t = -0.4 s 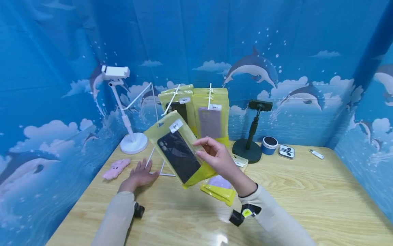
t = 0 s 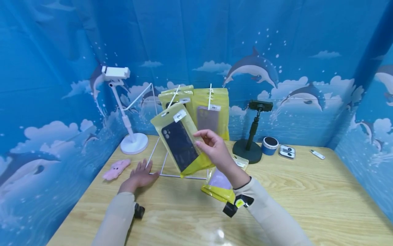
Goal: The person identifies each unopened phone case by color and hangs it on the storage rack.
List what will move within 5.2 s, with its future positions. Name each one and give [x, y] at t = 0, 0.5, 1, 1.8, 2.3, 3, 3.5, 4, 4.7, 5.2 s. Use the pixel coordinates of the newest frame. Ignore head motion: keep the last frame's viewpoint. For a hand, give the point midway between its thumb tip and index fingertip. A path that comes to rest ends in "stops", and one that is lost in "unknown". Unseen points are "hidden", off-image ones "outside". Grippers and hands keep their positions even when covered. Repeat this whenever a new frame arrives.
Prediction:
black phone case in yellow packaging: [180, 143] [182, 127] [174, 125] stops
purple phone case in yellow packaging: [223, 178] [223, 178] [223, 178] [223, 178] [223, 178] [233, 181] [252, 176] [241, 157] [219, 143] [214, 133]
right hand: [194, 139] [191, 126] [208, 151] [257, 183] [238, 178] [242, 177] [262, 168] [255, 149] [232, 135] [228, 132]

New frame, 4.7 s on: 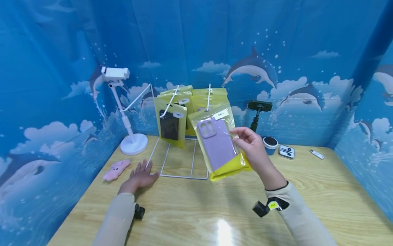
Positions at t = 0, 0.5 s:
purple phone case in yellow packaging: [218, 143] [213, 133]

